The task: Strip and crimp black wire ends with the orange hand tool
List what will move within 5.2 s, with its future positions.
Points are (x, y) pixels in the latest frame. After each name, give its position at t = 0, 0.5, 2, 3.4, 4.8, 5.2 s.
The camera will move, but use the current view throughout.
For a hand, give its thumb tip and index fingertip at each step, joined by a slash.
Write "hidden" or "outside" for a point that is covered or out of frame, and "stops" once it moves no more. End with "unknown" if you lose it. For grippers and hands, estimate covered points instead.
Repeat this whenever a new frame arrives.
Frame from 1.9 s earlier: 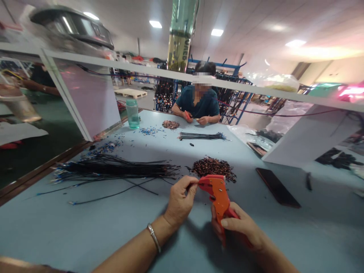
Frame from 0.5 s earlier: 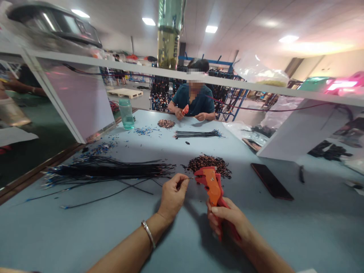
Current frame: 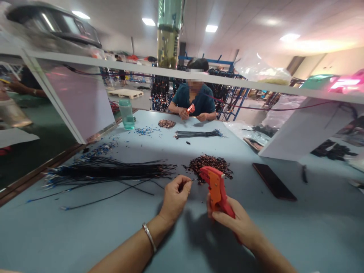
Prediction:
orange and red wire stripper: (217, 191) (204, 201) (212, 195) (214, 197) (215, 199) (214, 195)
short black wire: (164, 188) (169, 191) (171, 193) (166, 188) (163, 190) (163, 190)
left hand: (192, 182)/(192, 186) (203, 195)/(199, 192) (203, 191)/(202, 196) (191, 182)/(195, 184) (191, 183)/(195, 188) (190, 182)/(193, 186)
right hand: (211, 212)/(209, 208) (214, 209)/(206, 192) (215, 206)/(211, 201) (216, 218)/(206, 211) (210, 220)/(215, 228) (210, 211)/(214, 218)

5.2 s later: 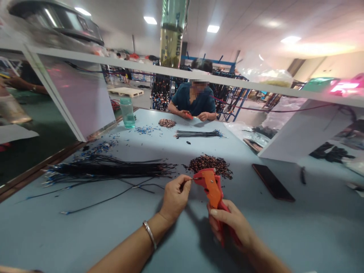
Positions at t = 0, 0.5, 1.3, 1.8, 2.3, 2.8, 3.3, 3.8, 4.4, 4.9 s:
orange and red wire stripper: (214, 194) (218, 190) (205, 198) (206, 198) (206, 197) (217, 191) (224, 186) (219, 187) (215, 194) (213, 196)
short black wire: (164, 189) (164, 189) (170, 192) (170, 192) (171, 193) (167, 188) (169, 189) (167, 187) (164, 186) (165, 184)
left hand: (190, 181)/(193, 185) (193, 182)/(194, 186) (205, 195)/(204, 198) (203, 197)/(206, 196) (207, 195)/(204, 198) (197, 184)/(198, 187) (199, 187)/(200, 191) (197, 185)/(198, 188) (189, 178)/(190, 180) (192, 178)/(193, 181)
right hand: (211, 210)/(214, 217) (211, 208)/(210, 201) (214, 208)/(208, 190) (215, 208)/(208, 193) (216, 207)/(212, 206) (212, 210)/(207, 198) (235, 185)/(209, 186) (225, 185)/(207, 185) (222, 191)/(205, 196) (219, 193)/(203, 199)

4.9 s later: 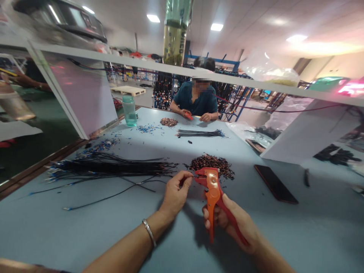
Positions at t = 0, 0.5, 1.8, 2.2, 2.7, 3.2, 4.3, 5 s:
orange and red wire stripper: (214, 196) (214, 197) (216, 200) (215, 198) (214, 197) (222, 188) (205, 197) (207, 194)
short black wire: (166, 183) (166, 184) (169, 180) (167, 181) (166, 181) (167, 180) (174, 185) (174, 185)
left hand: (193, 178)/(194, 180) (192, 179)/(194, 181) (192, 181)/(196, 186) (191, 180)/(194, 185) (191, 180)/(194, 183) (192, 180)/(193, 183) (204, 195)/(205, 194) (205, 190)/(201, 197)
right hand: (221, 193)/(204, 199) (221, 195)/(204, 202) (223, 201)/(207, 209) (221, 201)/(208, 210) (218, 201)/(209, 208) (223, 197)/(211, 195) (207, 205)/(206, 190) (210, 202)/(209, 196)

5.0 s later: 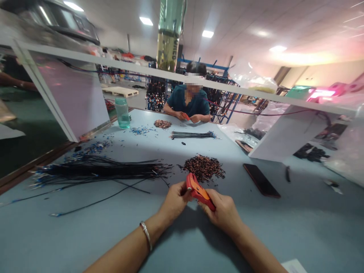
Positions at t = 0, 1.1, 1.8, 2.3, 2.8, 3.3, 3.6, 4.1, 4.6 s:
orange and red wire stripper: (200, 193) (206, 195) (206, 196) (206, 196) (207, 196) (209, 196) (209, 194) (215, 186) (198, 198)
short black wire: (168, 186) (161, 185) (161, 185) (161, 184) (160, 183) (159, 184) (158, 184) (161, 187) (165, 188)
left hand: (198, 189)/(194, 196) (184, 179)/(185, 182) (187, 180)/(189, 184) (186, 180)/(190, 184) (186, 181)/(188, 183) (186, 181)/(189, 185) (185, 180)/(186, 183) (189, 182)/(189, 185) (197, 191)/(193, 191)
right hand: (203, 200)/(203, 195) (209, 196)/(199, 201) (210, 200)/(199, 204) (209, 202)/(199, 206) (206, 203)/(201, 209) (206, 204)/(208, 216) (210, 200)/(205, 208) (210, 197)/(205, 195) (201, 204)/(199, 191)

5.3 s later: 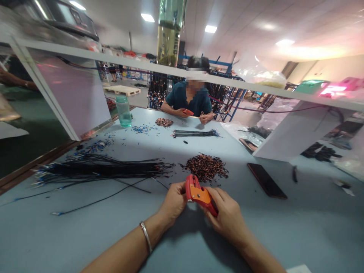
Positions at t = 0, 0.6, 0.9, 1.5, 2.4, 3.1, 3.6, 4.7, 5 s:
orange and red wire stripper: (201, 196) (202, 195) (203, 194) (215, 192) (210, 196) (209, 197) (210, 198) (217, 191) (213, 190)
short black wire: (168, 189) (169, 190) (169, 189) (161, 186) stops
left hand: (200, 194)/(201, 194) (203, 195)/(198, 198) (203, 193)/(195, 199) (189, 180)/(189, 182) (188, 180)/(189, 184) (189, 182)/(191, 185) (189, 182)/(192, 186) (187, 179)/(187, 183) (191, 182)/(190, 185)
right hand: (205, 202)/(203, 190) (209, 203)/(205, 196) (208, 203)/(206, 200) (214, 201)/(205, 201) (211, 207)/(202, 207) (212, 209)/(202, 208) (210, 207)/(204, 210) (215, 201)/(209, 204) (207, 204)/(207, 196)

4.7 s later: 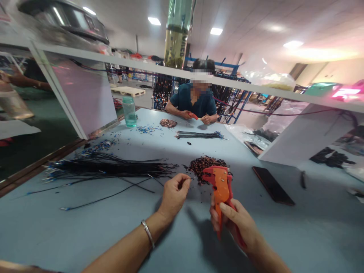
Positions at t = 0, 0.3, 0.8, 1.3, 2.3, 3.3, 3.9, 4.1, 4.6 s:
orange and red wire stripper: (222, 193) (217, 192) (206, 198) (205, 197) (207, 198) (215, 197) stops
short black wire: (163, 186) (165, 187) (171, 190) (173, 192) (173, 192) (168, 184) stops
left hand: (191, 180)/(191, 184) (194, 183)/(194, 187) (204, 197)/(203, 195) (198, 200)/(200, 199) (202, 196)/(198, 201) (190, 182)/(192, 186) (193, 184)/(196, 188) stops
right hand: (219, 203)/(212, 206) (211, 206)/(210, 198) (209, 205)/(207, 192) (209, 205)/(206, 193) (211, 207)/(209, 205) (215, 205)/(206, 206) (214, 209)/(206, 209) stops

